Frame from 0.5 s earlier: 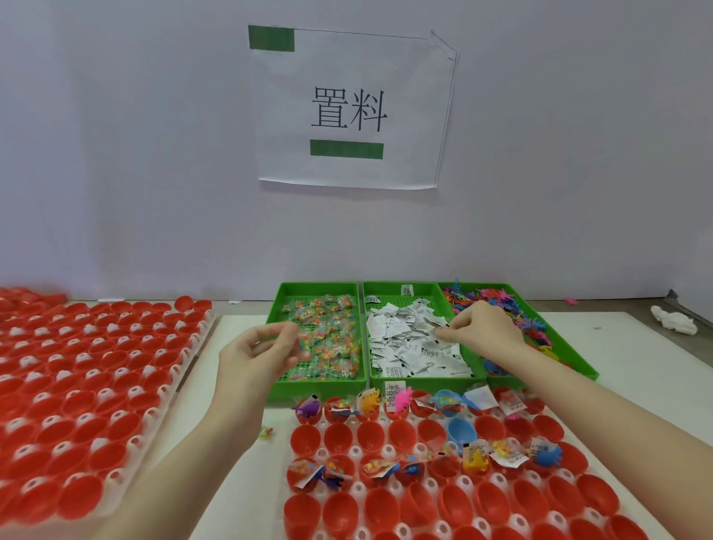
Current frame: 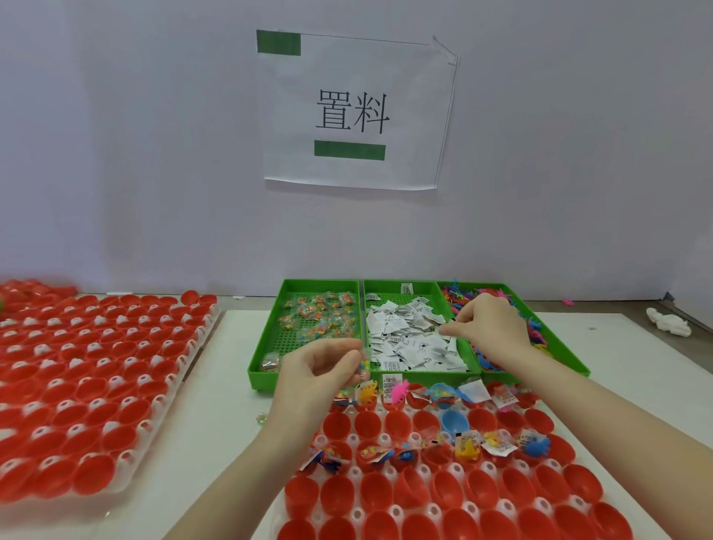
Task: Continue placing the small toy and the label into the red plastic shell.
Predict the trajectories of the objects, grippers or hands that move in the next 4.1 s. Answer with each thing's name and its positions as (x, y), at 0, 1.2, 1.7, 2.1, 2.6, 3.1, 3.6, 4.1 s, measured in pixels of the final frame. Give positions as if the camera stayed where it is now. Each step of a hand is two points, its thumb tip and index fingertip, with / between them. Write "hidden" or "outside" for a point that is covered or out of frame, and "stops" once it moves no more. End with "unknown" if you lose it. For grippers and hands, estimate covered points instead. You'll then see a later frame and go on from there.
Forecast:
small white printed label: hidden (504, 406) (607, 448) (602, 409) (598, 379) (558, 430) hidden hidden
small red toy: hidden (578, 379) (594, 378) (604, 377) (615, 376) hidden hidden hidden
small clear packet with colorful contents: (362, 363) (520, 442) hidden hidden hidden hidden hidden hidden
left hand: (360, 352)/(370, 341) (520, 417)/(515, 363) (623, 440)/(665, 423) unknown
right hand: (430, 325)/(463, 341) (577, 370)/(511, 347) unknown

